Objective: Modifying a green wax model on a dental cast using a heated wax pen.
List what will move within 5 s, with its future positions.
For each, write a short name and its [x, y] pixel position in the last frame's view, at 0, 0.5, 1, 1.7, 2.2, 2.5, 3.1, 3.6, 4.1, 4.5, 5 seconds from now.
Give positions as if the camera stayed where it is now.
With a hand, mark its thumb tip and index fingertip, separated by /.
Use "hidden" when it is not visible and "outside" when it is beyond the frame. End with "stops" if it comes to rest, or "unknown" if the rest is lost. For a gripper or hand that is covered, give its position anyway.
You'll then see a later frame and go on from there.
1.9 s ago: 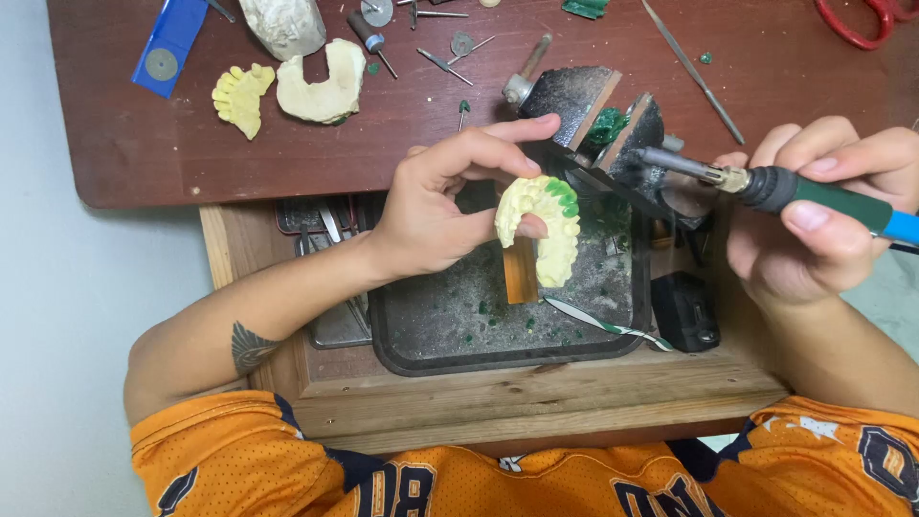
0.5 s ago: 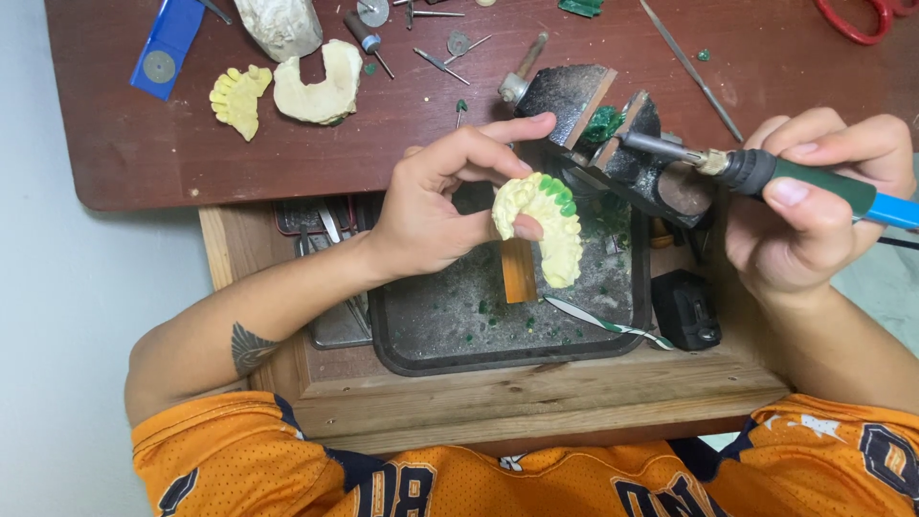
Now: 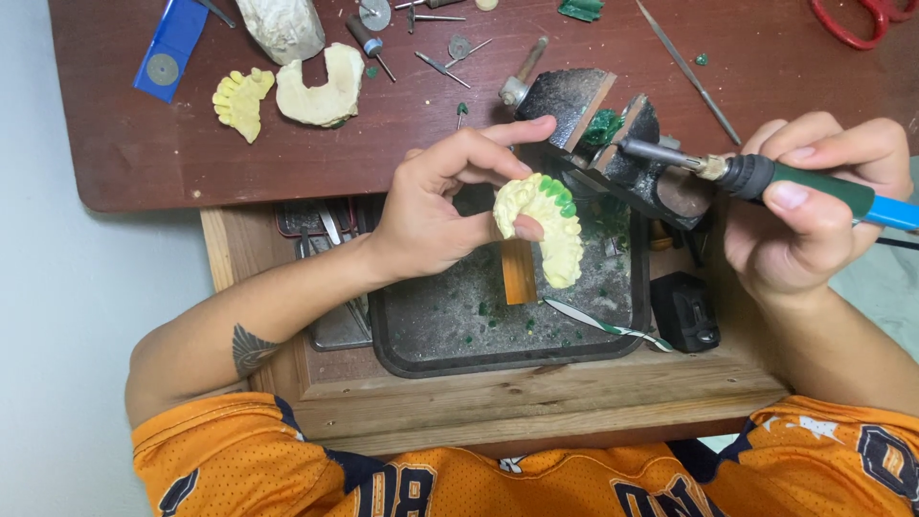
heated wax pen with green and blue handle: [764, 178] [721, 222] [718, 221] [720, 221] [715, 220] [721, 221] [720, 221] [723, 222] [759, 202] [792, 176] [771, 176]
right hand: [787, 191]/[822, 163] [719, 240]/[761, 204] [715, 241]/[763, 204] [719, 239]/[767, 203] [715, 238]/[761, 202] [718, 241]/[765, 205] [719, 241]/[766, 205] [721, 240]/[766, 205] [766, 224]/[804, 178] [807, 194]/[828, 149] [787, 185]/[819, 157]

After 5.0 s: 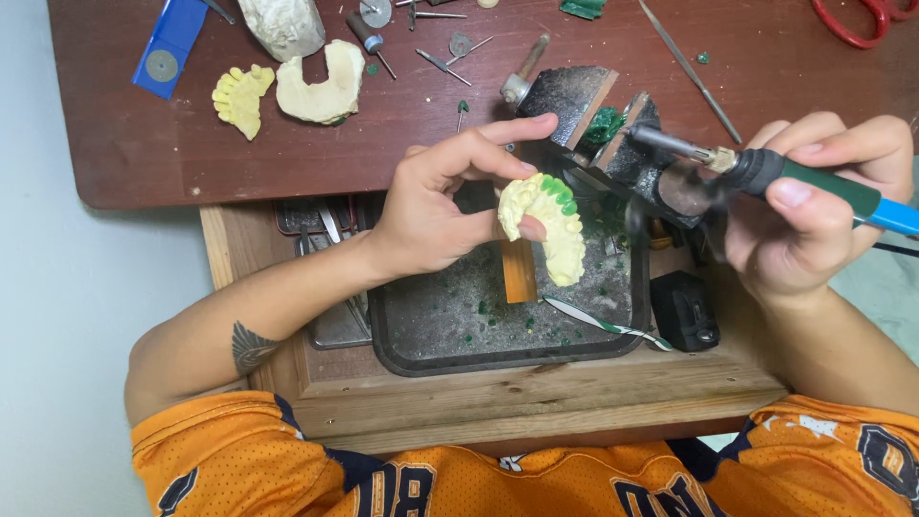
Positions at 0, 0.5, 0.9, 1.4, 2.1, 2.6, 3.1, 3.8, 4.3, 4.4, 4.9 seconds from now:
heated wax pen with green and blue handle: [775, 175] [770, 174] [773, 175] [776, 177] [737, 219] [733, 218] [730, 221] [728, 222] [732, 220] [732, 221] [786, 189]
right hand: [791, 184]/[824, 156] [791, 184]/[824, 156] [794, 179]/[825, 152] [797, 180]/[825, 154] [736, 238]/[785, 200] [729, 238]/[777, 200] [728, 237]/[777, 203] [725, 241]/[774, 204] [731, 239]/[775, 203] [728, 239]/[776, 206] [801, 200]/[835, 165]

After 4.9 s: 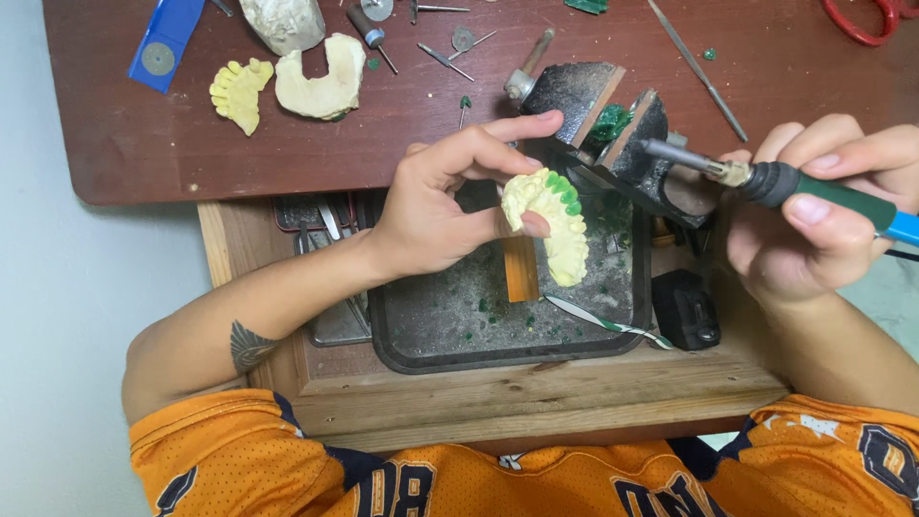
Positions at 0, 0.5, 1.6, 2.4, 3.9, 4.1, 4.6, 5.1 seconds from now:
heated wax pen with green and blue handle: [788, 190] [773, 177] [746, 220] [738, 220] stops
right hand: [804, 201]/[838, 166] [791, 189]/[824, 162] [751, 235]/[790, 201] stops

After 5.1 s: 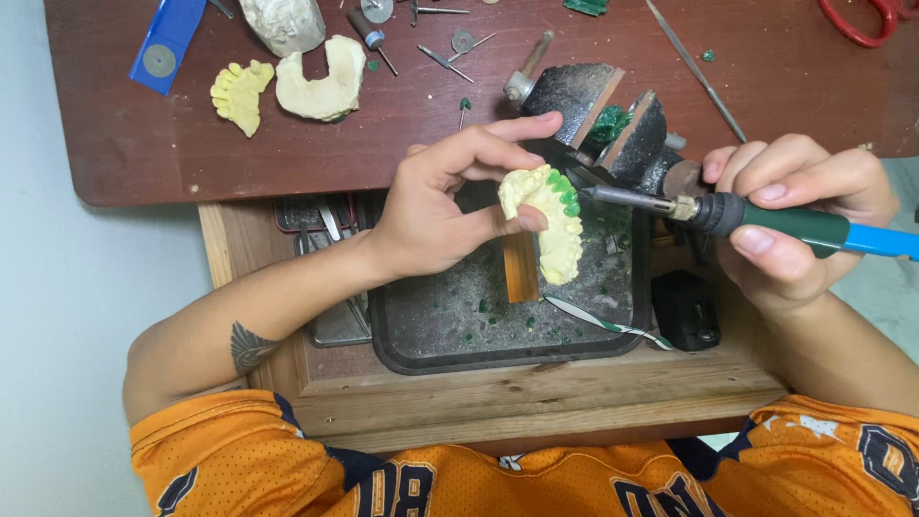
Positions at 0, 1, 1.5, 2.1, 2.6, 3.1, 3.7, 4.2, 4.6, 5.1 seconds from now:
heated wax pen with green and blue handle: [740, 217] [786, 178] [777, 176] [777, 178] [780, 182] [734, 218] [728, 219] [731, 218] [727, 221] [752, 217]
right hand: [745, 234]/[788, 197] [800, 189]/[831, 159] [792, 189]/[829, 160] [792, 189]/[829, 160] [792, 195]/[828, 164] [727, 235]/[781, 200] [719, 237]/[775, 202] [725, 237]/[782, 202] [723, 240]/[775, 204] [751, 237]/[800, 198]

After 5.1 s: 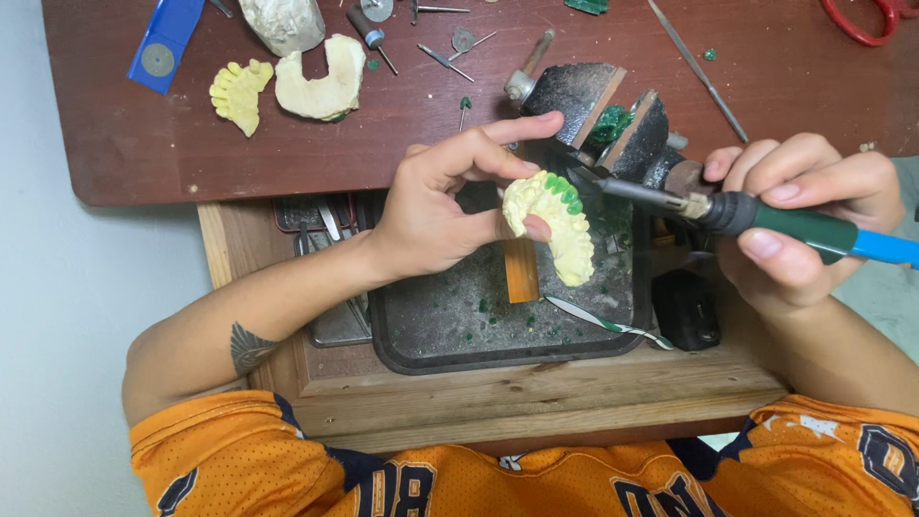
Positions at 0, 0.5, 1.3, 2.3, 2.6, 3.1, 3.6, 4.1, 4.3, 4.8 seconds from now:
heated wax pen with green and blue handle: [751, 217] [780, 180] [777, 176] [754, 214] [738, 218] stops
right hand: [750, 237]/[799, 198] [788, 191]/[829, 163] [792, 186]/[826, 158] [753, 229]/[800, 194] [735, 236]/[786, 201] [727, 238]/[778, 204] [727, 234]/[779, 202] [724, 237]/[776, 206] [724, 236]/[778, 204] [730, 236]/[781, 201]

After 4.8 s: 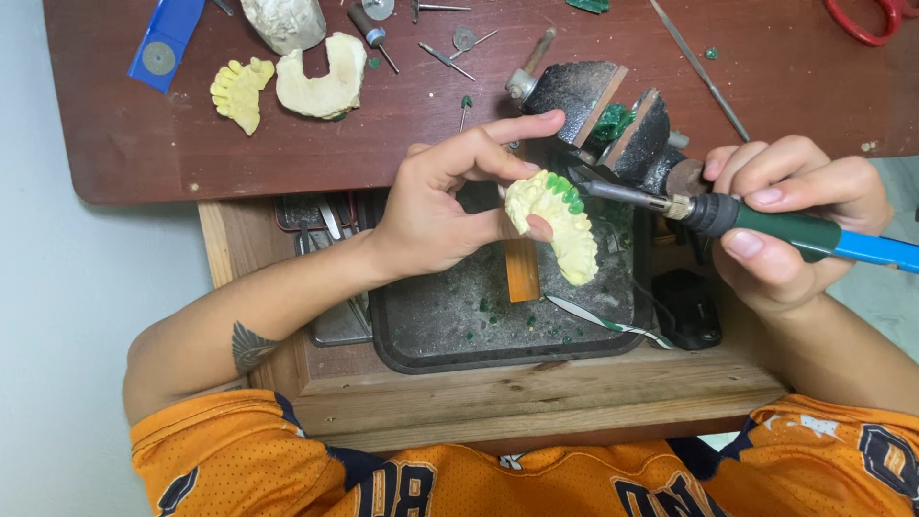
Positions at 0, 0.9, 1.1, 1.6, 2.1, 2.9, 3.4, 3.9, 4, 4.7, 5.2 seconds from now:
heated wax pen with green and blue handle: [732, 217] [730, 217] [730, 218] [729, 215] [731, 217] [777, 195] [771, 178] [772, 177] [775, 178] [742, 221] [733, 221]
right hand: [730, 235]/[782, 200] [727, 233]/[781, 201] [727, 235]/[780, 200] [727, 234]/[781, 199] [729, 237]/[780, 202] [785, 213]/[823, 172] [791, 192]/[820, 162] [793, 191]/[825, 160] [796, 191]/[826, 162] [744, 233]/[789, 199] [738, 238]/[781, 201]

